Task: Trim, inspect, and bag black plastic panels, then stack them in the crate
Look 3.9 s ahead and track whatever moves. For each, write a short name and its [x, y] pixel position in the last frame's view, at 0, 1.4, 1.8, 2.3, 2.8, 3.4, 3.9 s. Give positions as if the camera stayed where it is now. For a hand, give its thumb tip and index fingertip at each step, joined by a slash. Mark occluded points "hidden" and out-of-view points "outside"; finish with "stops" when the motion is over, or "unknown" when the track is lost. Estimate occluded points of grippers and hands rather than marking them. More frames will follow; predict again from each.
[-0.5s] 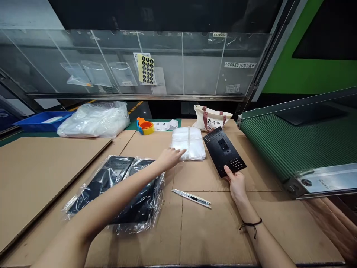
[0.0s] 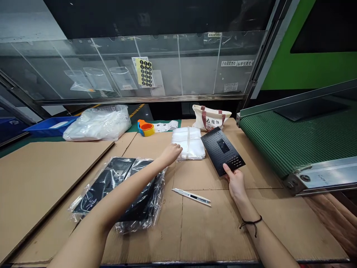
black perforated plastic panel: [223, 151] [204, 159] [210, 157] [198, 189] [197, 191] [195, 195] [199, 189]
left hand: [177, 152]/[180, 154] [180, 132]/[178, 134] [172, 139]/[170, 141] [182, 147]/[172, 153] [182, 153]/[183, 156] [181, 157]/[184, 160] [185, 166]/[187, 165]
right hand: [223, 164]/[222, 164] [209, 173]/[217, 185] [217, 170]/[213, 170] [208, 205]/[208, 202] [207, 207]/[208, 204] [211, 207]/[212, 205] [198, 211]/[201, 212]

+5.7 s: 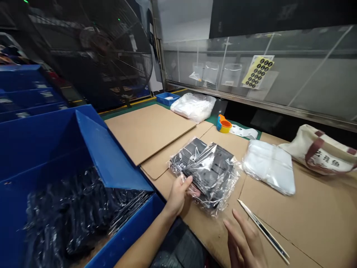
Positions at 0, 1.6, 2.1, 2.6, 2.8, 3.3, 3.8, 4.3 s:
black perforated plastic panel: [213, 174] [207, 165] stops
black perforated plastic panel: hidden hidden [271, 246] [236, 227] [234, 225] [237, 226] [234, 226] [234, 224]
silver utility knife: [264, 230] [264, 230] [262, 224] [261, 219] [276, 216] [280, 211] [276, 215] [280, 210]
clear plastic bag: [213, 177] [207, 167] stops

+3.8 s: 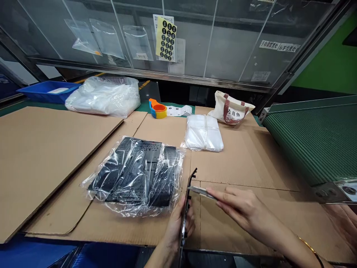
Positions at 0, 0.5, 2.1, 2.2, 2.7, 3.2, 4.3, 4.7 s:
black perforated plastic panel: [186, 216] [184, 216] [201, 178] [193, 167] [217, 168] stops
silver utility knife: [205, 194] [207, 186] hidden [208, 200] [216, 198] stops
left hand: [184, 195]/[190, 206] [183, 196]/[190, 207] [190, 183]/[186, 168] [190, 178]/[190, 171] [187, 178]/[199, 180] [182, 177]/[206, 184] [182, 176]/[206, 186] [183, 171]/[200, 182]
right hand: [219, 202]/[204, 189] [220, 194]/[205, 181] unknown

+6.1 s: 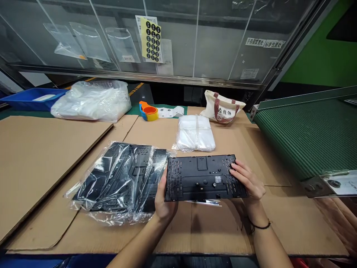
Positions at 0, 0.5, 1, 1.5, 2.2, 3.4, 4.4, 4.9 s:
black perforated plastic panel: [205, 178] [209, 173] [206, 173] [205, 172] [205, 173] [228, 149] [226, 148] [232, 149]
left hand: [162, 174]/[172, 164] [166, 177]/[171, 161] [166, 176]/[171, 162] [169, 178]/[169, 160] [167, 178]/[169, 161] [188, 142]/[193, 143] [192, 133]/[189, 134] [189, 131]/[186, 131]
right hand: [240, 178]/[231, 171] [243, 176]/[235, 169] [241, 179]/[242, 176] [241, 177]/[244, 175] [239, 176]/[232, 172] [240, 160]/[236, 158] [234, 164]/[230, 160] [238, 164]/[234, 161]

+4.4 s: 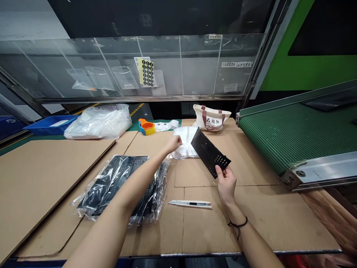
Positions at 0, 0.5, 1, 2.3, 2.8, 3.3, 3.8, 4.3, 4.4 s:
black perforated plastic panel: [210, 153] [216, 152] [211, 155] [203, 159] [204, 163] [204, 168] [197, 172] [190, 174] [185, 181]
clear plastic bag: [185, 143] [186, 143] [185, 142] [186, 142] [185, 139] [185, 139] [186, 147] [183, 149] [169, 160]
left hand: [184, 143]/[182, 144] [182, 141]/[180, 141] [178, 136]/[177, 137] [186, 147]/[183, 150] [182, 137]/[177, 146] [187, 153]/[185, 157] [199, 160]/[197, 164] [195, 163]/[192, 166] [193, 164]/[191, 167]
right hand: [217, 166]/[216, 163] [220, 165]/[220, 164] [216, 167]/[216, 167] [210, 173]/[211, 175] [219, 171]/[218, 169] [209, 182]/[213, 181] [200, 188]/[204, 186] [195, 195]/[199, 192] [195, 197]/[198, 194]

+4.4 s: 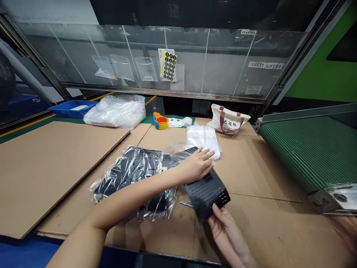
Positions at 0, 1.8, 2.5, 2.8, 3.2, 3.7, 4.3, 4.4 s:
black perforated plastic panel: [202, 183] hidden [201, 189] [208, 188] [212, 186] [217, 185] [208, 188] [208, 183]
clear plastic bag: [187, 159] [217, 170] [198, 193] [205, 193] [209, 193] [214, 191] [207, 192] [208, 189]
left hand: [213, 167]/[208, 169] [209, 215]/[210, 214] [159, 158]/[163, 159] [172, 166]/[170, 162] [177, 170]/[173, 163] [172, 160]/[164, 159] [198, 189]/[196, 165] [204, 201]/[202, 179]

